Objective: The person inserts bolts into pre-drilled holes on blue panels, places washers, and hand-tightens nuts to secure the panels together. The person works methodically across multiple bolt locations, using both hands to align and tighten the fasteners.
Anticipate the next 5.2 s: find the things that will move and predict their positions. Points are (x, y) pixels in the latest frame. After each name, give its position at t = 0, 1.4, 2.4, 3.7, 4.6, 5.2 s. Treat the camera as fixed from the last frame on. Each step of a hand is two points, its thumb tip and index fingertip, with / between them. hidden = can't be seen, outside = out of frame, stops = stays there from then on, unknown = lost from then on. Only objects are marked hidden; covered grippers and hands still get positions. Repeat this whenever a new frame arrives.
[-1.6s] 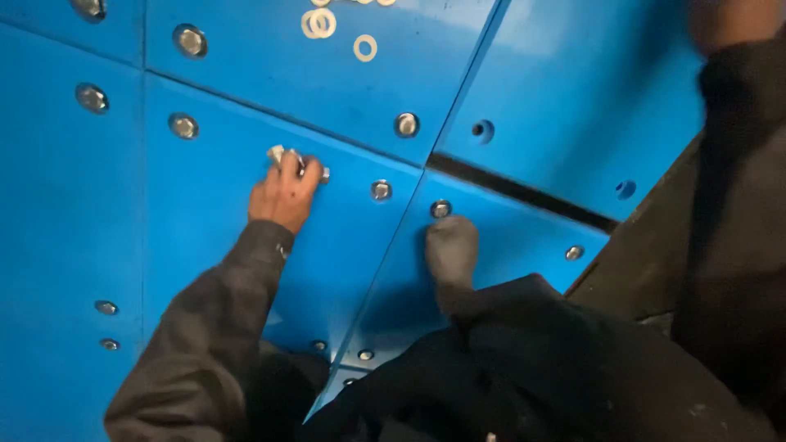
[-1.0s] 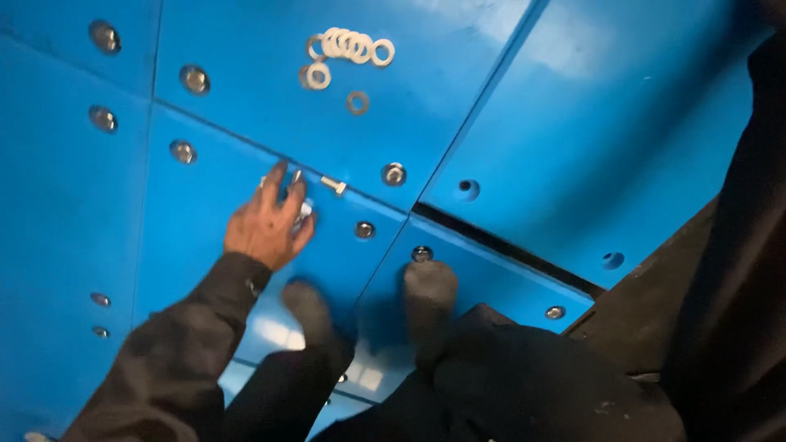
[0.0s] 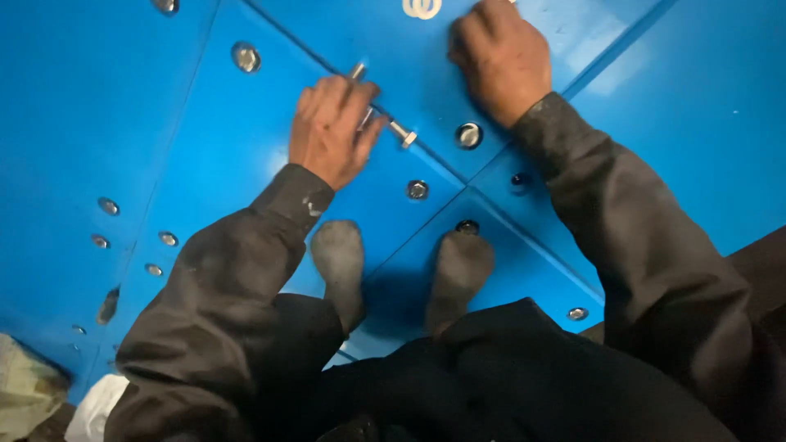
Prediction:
silver hex bolt: (365, 119) (728, 266) (533, 215) hidden hidden hidden
flat metal washer: hidden (693, 241) (526, 209) hidden hidden hidden
left hand: (387, 123)/(375, 94) (679, 249)/(725, 253) (493, 215)/(519, 171) (507, 210)/(521, 178) stops
right hand: (456, 59)/(459, 40) (741, 282)/(772, 251) (541, 217)/(538, 204) (526, 203)/(533, 186) (521, 204)/(525, 184) (519, 195)/(537, 184)

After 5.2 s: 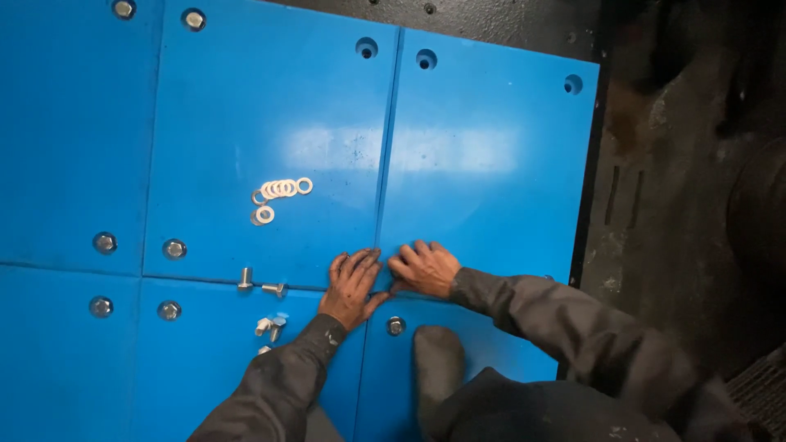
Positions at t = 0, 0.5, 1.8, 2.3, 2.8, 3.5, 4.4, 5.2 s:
left hand: (388, 293)/(380, 261) (385, 293)/(374, 261) (385, 297)/(380, 271) (380, 291)/(374, 266) (369, 291)/(369, 275) (385, 295)/(381, 271) (379, 293)/(374, 275) (380, 293)/(374, 274)

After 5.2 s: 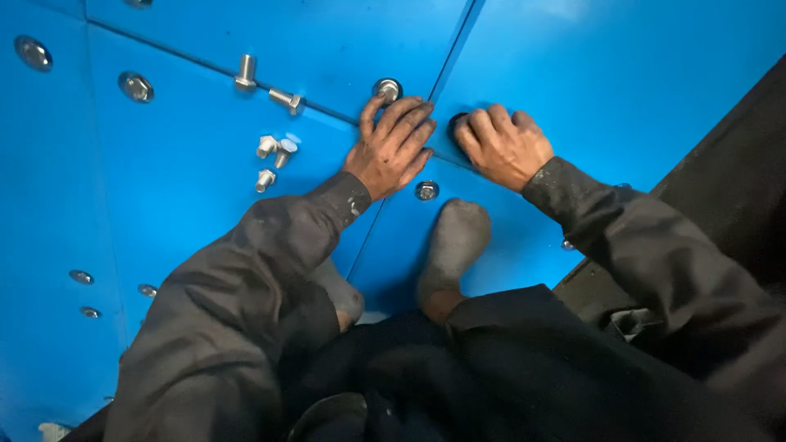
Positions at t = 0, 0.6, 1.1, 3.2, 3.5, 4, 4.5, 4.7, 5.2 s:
silver hex bolt: (287, 101) (287, 101) (287, 101) (287, 101) (287, 101) (343, 118) (517, 243) (556, 259) (619, 196)
flat metal washer: hidden hidden hidden hidden (234, 47) (284, 70) (504, 221) (562, 261) (628, 199)
left hand: (428, 152)/(430, 124) (429, 151)/(431, 129) (429, 154)/(429, 131) outside/(232, 5) (222, 34)/(218, 33) (267, 78)/(278, 75) (523, 250)/(530, 244) (556, 271)/(573, 263) (554, 240)/(576, 214)
right hand: (472, 140)/(464, 122) (466, 146)/(464, 124) (469, 145)/(465, 125) (466, 143)/(456, 125) (427, 130)/(448, 119) (346, 152)/(332, 125) (539, 262)/(537, 254) (578, 277)/(587, 265) (648, 210)/(652, 203)

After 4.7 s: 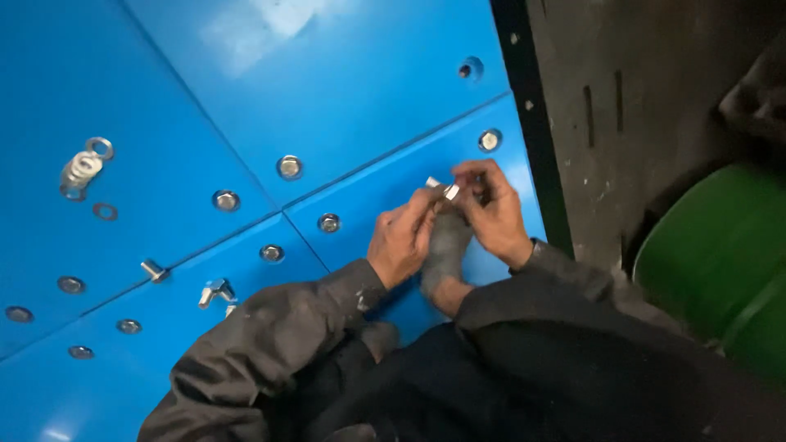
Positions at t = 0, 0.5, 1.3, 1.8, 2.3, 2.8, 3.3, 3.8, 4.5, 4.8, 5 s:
silver hex bolt: (445, 189) (467, 72) (452, 73) hidden hidden hidden hidden (443, 79) (447, 83) (440, 91) (444, 90)
flat metal washer: (437, 192) (467, 73) hidden hidden hidden hidden hidden hidden hidden hidden hidden
left hand: (430, 209)/(435, 191) (417, 182)/(411, 146) (253, 177)/(237, 154) (53, 256)/(29, 238) (132, 376)/(113, 365) (160, 364)/(146, 352) (178, 352)/(171, 341) (180, 346)/(175, 335) (181, 342)/(178, 332) (180, 344)/(166, 339) (195, 336)/(177, 330)
right hand: (454, 195)/(456, 177) (487, 68)/(482, 59) (459, 80)/(469, 70) (456, 82)/(481, 66) (479, 77)/(467, 59) (467, 74)/(479, 47) (480, 77)/(470, 59) (473, 68)/(493, 53) (491, 80)/(482, 62) (485, 70)/(484, 55) (489, 70)/(491, 48)

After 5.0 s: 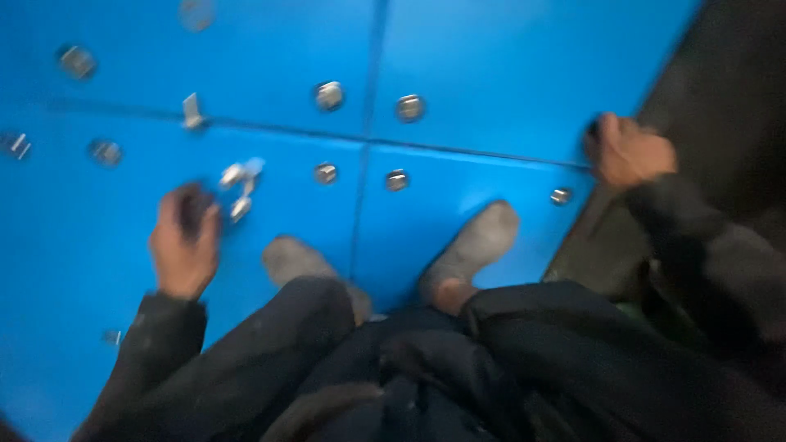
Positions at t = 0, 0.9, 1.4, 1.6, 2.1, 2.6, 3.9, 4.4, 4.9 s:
silver hex bolt: (585, 140) (590, 141) (468, 119) (468, 119) hidden hidden hidden hidden hidden
silver hex bolt: (193, 112) (193, 112) (193, 112) (182, 131) (115, 69) outside outside outside outside
flat metal washer: (195, 14) (195, 14) (195, 14) (195, 14) outside outside outside outside outside
left hand: (216, 211)/(198, 194) (234, 203)/(203, 177) (183, 152)/(144, 141) (179, 138)/(153, 129) (82, 78)/(94, 82) outside outside outside outside
right hand: (601, 143)/(613, 129) (609, 141)/(618, 137) (490, 74)/(502, 75) (333, 30)/(337, 11) (212, 48)/(174, 34) outside outside outside outside

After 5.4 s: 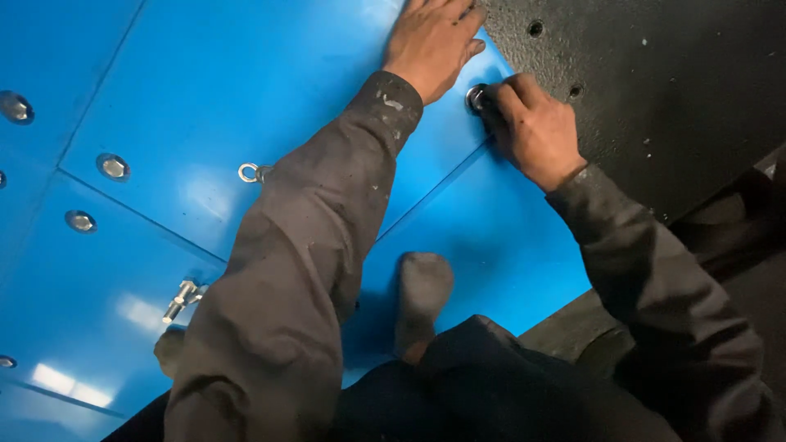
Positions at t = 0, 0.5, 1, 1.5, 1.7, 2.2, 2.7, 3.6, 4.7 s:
left hand: (483, 42)/(481, 14) (412, 125)/(418, 82) (182, 191)/(171, 170) (217, 174)/(203, 149) (208, 178)/(190, 157) (278, 213)/(264, 193) (296, 212)/(285, 191) (238, 228)/(224, 205) (209, 254)/(192, 245)
right hand: (504, 113)/(492, 90) (492, 106)/(489, 85) (487, 109)/(489, 81) (515, 98)/(510, 75) (503, 111)/(487, 87) (495, 87)/(526, 84) (501, 100)/(490, 75) (503, 101)/(498, 77) (486, 94)/(502, 79)

